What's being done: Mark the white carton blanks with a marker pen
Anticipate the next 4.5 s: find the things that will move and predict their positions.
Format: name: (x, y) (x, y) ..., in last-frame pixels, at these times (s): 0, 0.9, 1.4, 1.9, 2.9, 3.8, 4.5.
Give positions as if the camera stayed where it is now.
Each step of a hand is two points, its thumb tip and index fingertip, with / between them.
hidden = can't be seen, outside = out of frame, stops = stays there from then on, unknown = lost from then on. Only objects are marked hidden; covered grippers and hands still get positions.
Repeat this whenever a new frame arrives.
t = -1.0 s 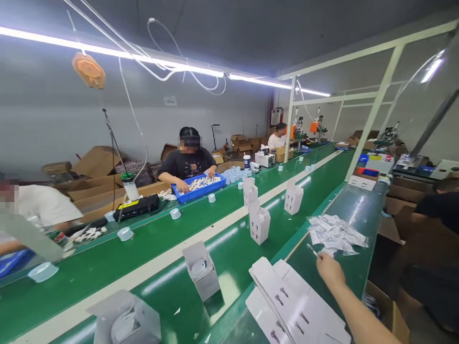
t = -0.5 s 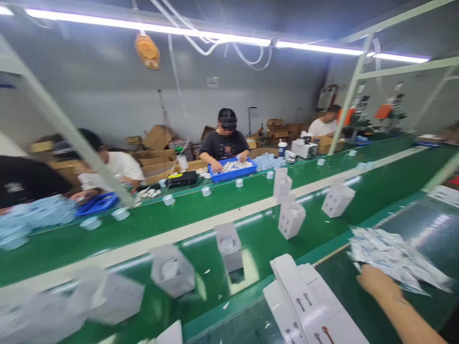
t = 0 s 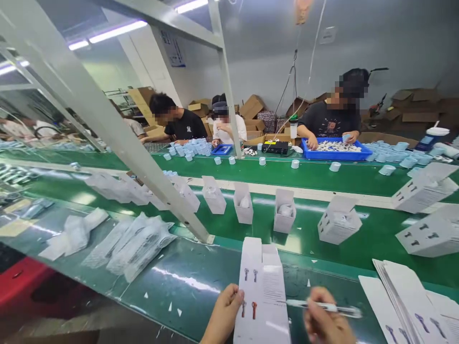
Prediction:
marker pen: (323, 307) (279, 325) (281, 321) outside (280, 302) hidden (284, 305)
white carton blank: (261, 294) (261, 294) (261, 294) (258, 308) (200, 284) (200, 284) hidden
white carton blank: hidden hidden hidden hidden (254, 299) (254, 302) (196, 280)
left hand: (248, 290)/(244, 299) (237, 294)/(236, 304) (237, 293)/(236, 303) (235, 291)/(232, 299) (244, 293)/(237, 301) (243, 293)/(236, 301) (213, 281)/(212, 285)
right hand: (312, 297)/(312, 303) (257, 300)/(262, 313) (257, 299)/(264, 314) (241, 339)/outside (259, 287)/(264, 301) unknown

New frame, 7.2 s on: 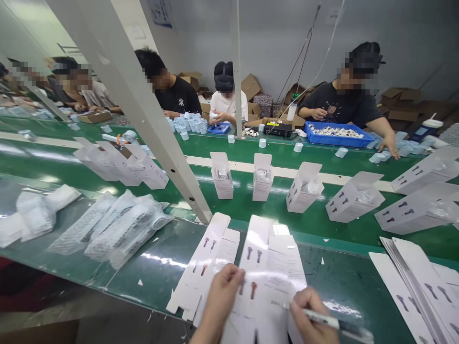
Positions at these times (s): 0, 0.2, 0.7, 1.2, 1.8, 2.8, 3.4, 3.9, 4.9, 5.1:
marker pen: (327, 321) (318, 290) (301, 283) (305, 331) (313, 284) hidden (309, 285) (300, 281) (313, 291) (316, 293)
white carton blank: (264, 282) (219, 272) (209, 270) (209, 270) hidden hidden hidden hidden hidden hidden
white carton blank: hidden (278, 280) (278, 280) (279, 282) (213, 271) (209, 271) hidden hidden hidden hidden
white carton blank: hidden hidden hidden hidden (280, 283) (278, 282) (216, 265) (208, 265) (208, 265) hidden
white carton blank: hidden hidden hidden hidden hidden hidden (276, 280) (276, 280) (273, 281) (224, 276)
left hand: (242, 269)/(236, 279) (207, 257)/(204, 266) (261, 284)/(257, 290) (259, 279)/(254, 286) (205, 261)/(200, 265) (257, 277)/(252, 286) (208, 258)/(203, 260) (255, 277)/(252, 286) (249, 271)/(245, 279) (213, 260)/(209, 267)
right hand: (290, 297)/(296, 314) (294, 275)/(300, 289) (282, 272)/(288, 282) (278, 314)/(286, 329) (291, 269)/(297, 283) unknown

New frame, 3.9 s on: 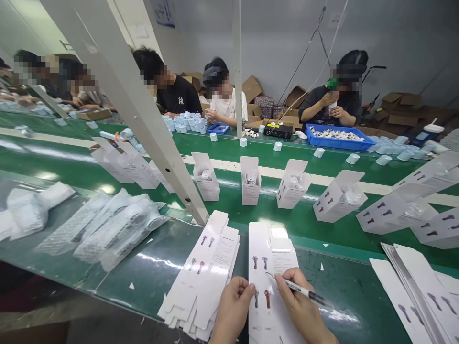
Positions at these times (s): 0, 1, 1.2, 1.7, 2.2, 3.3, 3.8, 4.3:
marker pen: (298, 289) (312, 300) (316, 302) (301, 290) hidden (296, 287) (295, 343) (304, 293)
white carton blank: (274, 285) (270, 287) (220, 281) (204, 273) (204, 273) hidden hidden hidden
white carton blank: hidden hidden (276, 287) (276, 287) (276, 289) (203, 272) (203, 272) hidden
white carton blank: hidden hidden hidden hidden hidden (272, 285) (275, 288) (210, 273)
left hand: (252, 283)/(248, 293) (246, 277)/(242, 285) (208, 265)/(204, 271) (258, 289)/(253, 299) (253, 286)/(249, 295) (253, 285)/(249, 294) (252, 284)/(247, 292) (198, 265)/(194, 271)

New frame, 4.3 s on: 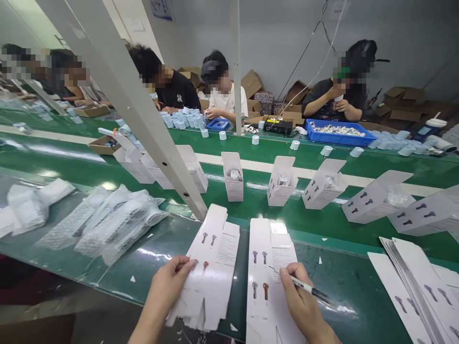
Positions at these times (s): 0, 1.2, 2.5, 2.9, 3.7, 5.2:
marker pen: (303, 286) (304, 324) (324, 310) (298, 281) hidden (333, 313)
white carton blank: (273, 283) (272, 281) (200, 261) hidden hidden hidden
white carton blank: hidden hidden (256, 277) (207, 262) (207, 262) hidden
left hand: (198, 259)/(194, 265) (250, 278)/(246, 285) (237, 272)/(235, 278) (209, 259)/(209, 261) (250, 279)/(251, 287) (258, 279)/(255, 283)
right hand: (284, 270)/(287, 283) (278, 304)/(285, 323) (293, 289)/(295, 306) (278, 268)/(284, 280) unknown

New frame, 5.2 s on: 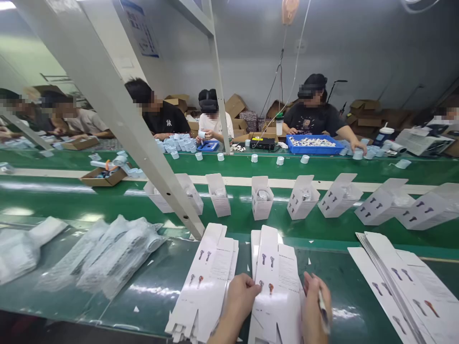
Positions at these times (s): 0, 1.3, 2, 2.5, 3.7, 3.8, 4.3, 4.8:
marker pen: (322, 306) (306, 284) (251, 241) (277, 246) (310, 288) (306, 287) (316, 304) (305, 335)
white carton blank: (276, 287) (271, 290) (250, 302) (268, 298) (197, 292) stops
left hand: (257, 288)/(254, 291) (255, 274)/(250, 281) unknown
right hand: (314, 277)/(310, 278) (299, 265)/(297, 261) (248, 247)/(244, 241) (271, 247)/(268, 247) (295, 278)/(299, 290) (290, 278)/(295, 289) (291, 289)/(296, 303) (284, 323)/(293, 339)

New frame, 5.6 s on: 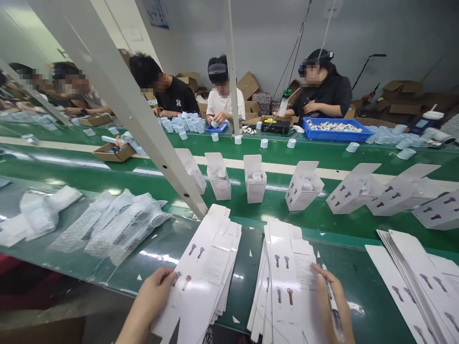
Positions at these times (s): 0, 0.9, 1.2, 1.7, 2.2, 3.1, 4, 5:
marker pen: (331, 298) (315, 287) (314, 289) (318, 327) (332, 318) (323, 307) (330, 290) hidden
white carton blank: (293, 285) (293, 285) (293, 285) (288, 280) (283, 282) (205, 268) hidden hidden
white carton blank: hidden hidden hidden hidden hidden (289, 284) (228, 268) (211, 264)
left hand: (179, 270)/(178, 276) (265, 278)/(259, 286) (267, 280)/(260, 287) (266, 280)/(259, 288) (259, 276)/(253, 284) (265, 283)/(262, 291) (216, 258)/(212, 265) (264, 280)/(263, 287)
right hand: (321, 274)/(315, 267) (295, 274)/(293, 277) (294, 274)/(297, 287) (291, 304)/(298, 323) (302, 298)/(306, 315) (297, 289)/(302, 305) (305, 271)/(308, 287) unknown

